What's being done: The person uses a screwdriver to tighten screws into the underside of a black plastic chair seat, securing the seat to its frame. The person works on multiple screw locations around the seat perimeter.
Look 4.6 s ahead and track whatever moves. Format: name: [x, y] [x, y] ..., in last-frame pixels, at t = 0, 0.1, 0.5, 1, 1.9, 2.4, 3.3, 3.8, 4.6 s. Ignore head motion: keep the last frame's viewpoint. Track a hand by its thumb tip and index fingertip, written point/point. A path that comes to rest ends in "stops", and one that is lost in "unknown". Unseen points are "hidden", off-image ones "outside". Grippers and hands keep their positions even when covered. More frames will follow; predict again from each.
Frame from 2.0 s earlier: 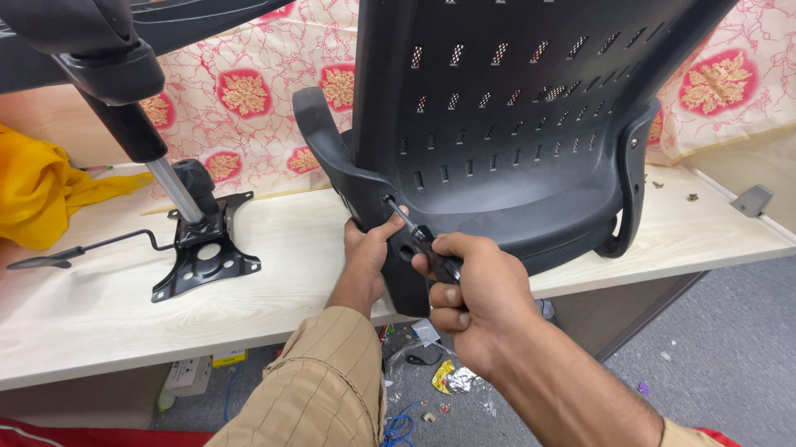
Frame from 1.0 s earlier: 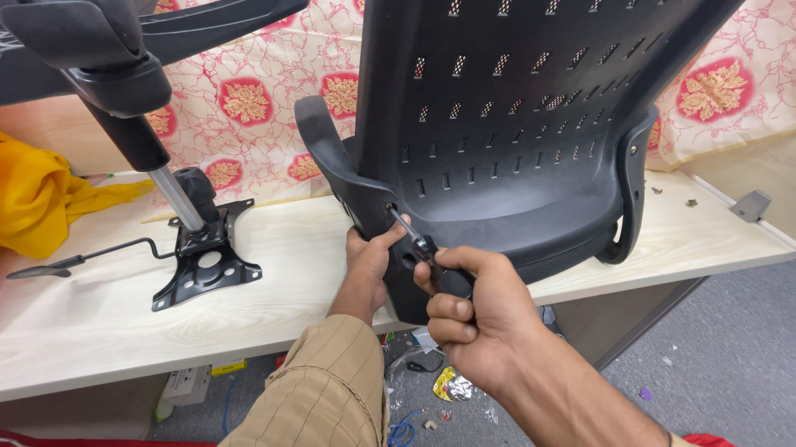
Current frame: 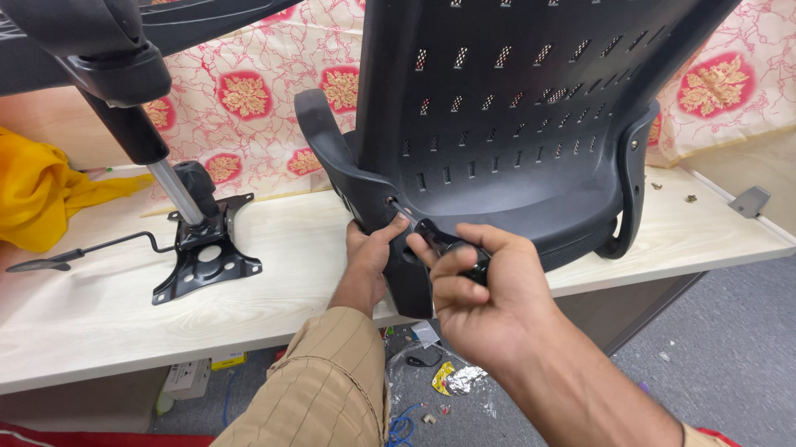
black-handled screwdriver: [440, 242] [438, 245] [418, 254] [437, 260] [428, 264] [432, 261] [438, 257] [431, 259] [437, 263]
right hand: [445, 199]/[392, 219] [458, 238]/[438, 249] [407, 277]/[410, 247] [475, 255]/[438, 271] [432, 253]/[426, 239] [432, 241]/[412, 260] [440, 243]/[437, 233] [446, 259]/[432, 277] [477, 253]/[428, 272]

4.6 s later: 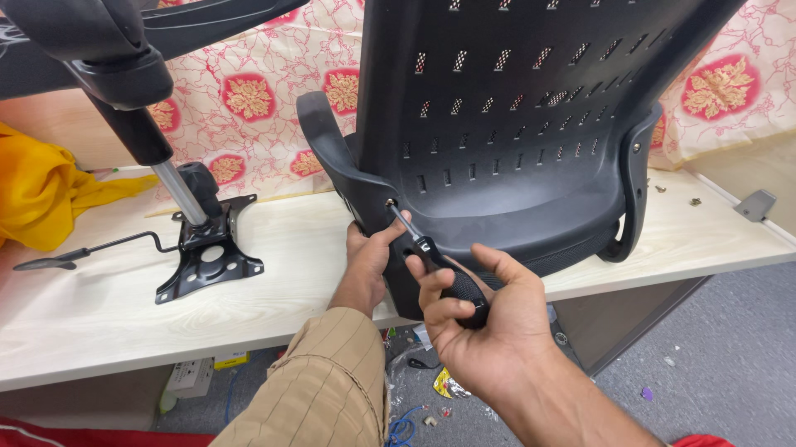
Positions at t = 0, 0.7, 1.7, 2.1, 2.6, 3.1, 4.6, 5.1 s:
black-handled screwdriver: [439, 264] [425, 257] [429, 266] [432, 263] [432, 271] [434, 272] [446, 302] [443, 329]
left hand: [408, 215]/[382, 214] [407, 215]/[380, 210] [408, 217]/[378, 215] [408, 215]/[380, 212] [407, 216]/[376, 211] [408, 216]/[377, 213] [401, 231]/[367, 230] [429, 276]/[367, 227]
right hand: [479, 255]/[430, 273] [423, 281]/[430, 235] [433, 301]/[431, 247] [439, 275]/[453, 246] [445, 264]/[418, 278] [443, 264]/[432, 262] [453, 299]/[446, 288] [455, 331]/[441, 326]

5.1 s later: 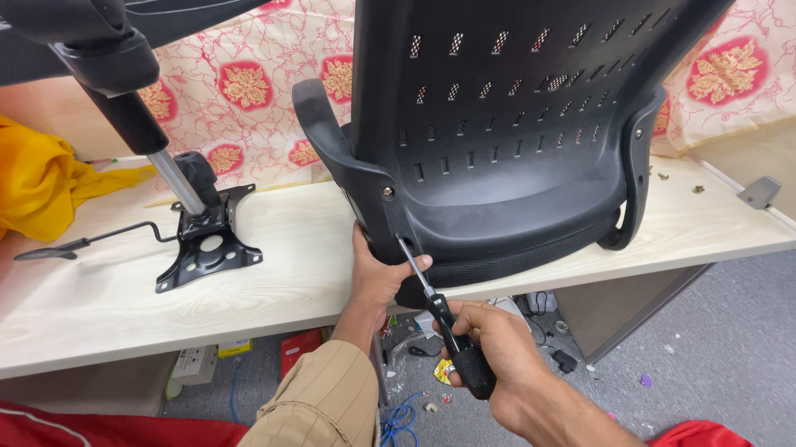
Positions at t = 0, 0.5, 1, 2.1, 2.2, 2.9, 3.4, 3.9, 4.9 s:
black-handled screwdriver: [444, 318] [450, 325] [450, 317] [457, 313] [460, 313] [458, 323] [454, 309] [453, 313] [460, 312]
left hand: [430, 265]/[368, 216] [433, 256]/[373, 223] [431, 255]/[374, 223] [433, 257]/[374, 226] [435, 257]/[375, 226] [431, 258]/[380, 237] [429, 255]/[380, 236] [430, 253]/[377, 236] [432, 259]/[372, 222]
right hand: [456, 320]/[442, 315] [464, 332]/[445, 322] [464, 322]/[445, 313] [470, 311]/[455, 313] [473, 310]/[459, 309] [469, 314]/[464, 314] [448, 319]/[454, 302] [467, 309]/[443, 318] [464, 307]/[457, 317]

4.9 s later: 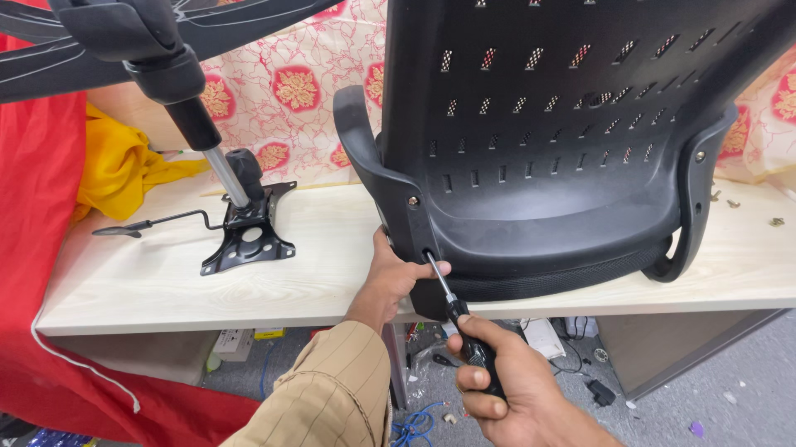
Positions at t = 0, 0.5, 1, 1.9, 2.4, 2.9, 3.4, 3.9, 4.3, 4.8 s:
right hand: [468, 321]/[462, 330] [475, 323]/[480, 301] [480, 310]/[448, 320] [476, 321]/[477, 296] [468, 323]/[463, 301] [475, 311]/[465, 299] [469, 307]/[462, 290] [465, 320]/[469, 285] [476, 308]/[458, 317] [450, 319]/[460, 284]

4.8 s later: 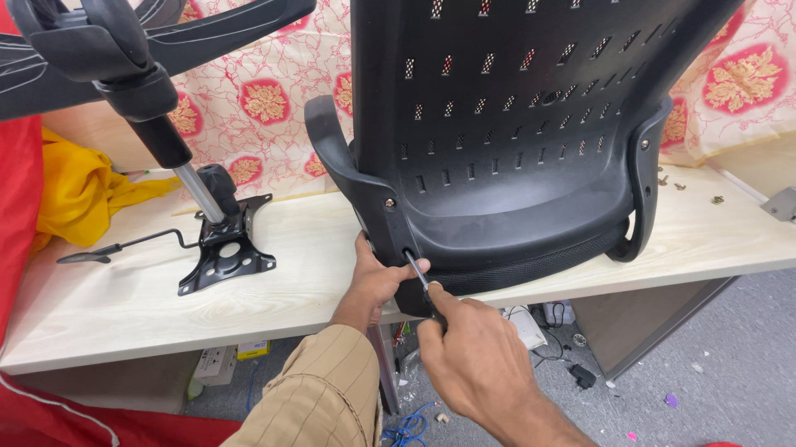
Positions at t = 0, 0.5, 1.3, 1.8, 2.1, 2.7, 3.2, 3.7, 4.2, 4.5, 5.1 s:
right hand: [431, 315]/[438, 281] [474, 308]/[440, 313] [451, 308]/[455, 288] [448, 308]/[440, 295] [443, 317]/[452, 278] [466, 301]/[449, 308] [432, 328]/[440, 286] [466, 288]/[438, 295] [433, 329]/[438, 287] [435, 316]/[434, 282] [440, 320]/[452, 288]

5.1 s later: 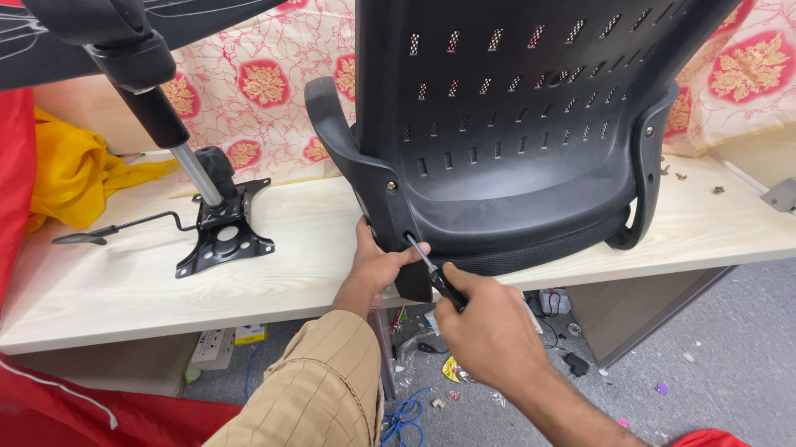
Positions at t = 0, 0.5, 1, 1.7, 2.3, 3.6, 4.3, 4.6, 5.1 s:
right hand: [443, 304]/[454, 273] [449, 276]/[440, 265] [448, 310]/[449, 270] [464, 274]/[436, 281] [449, 292]/[441, 262] [475, 291]/[448, 293] [456, 292]/[443, 268] [483, 301]/[454, 303] [446, 315]/[449, 276]

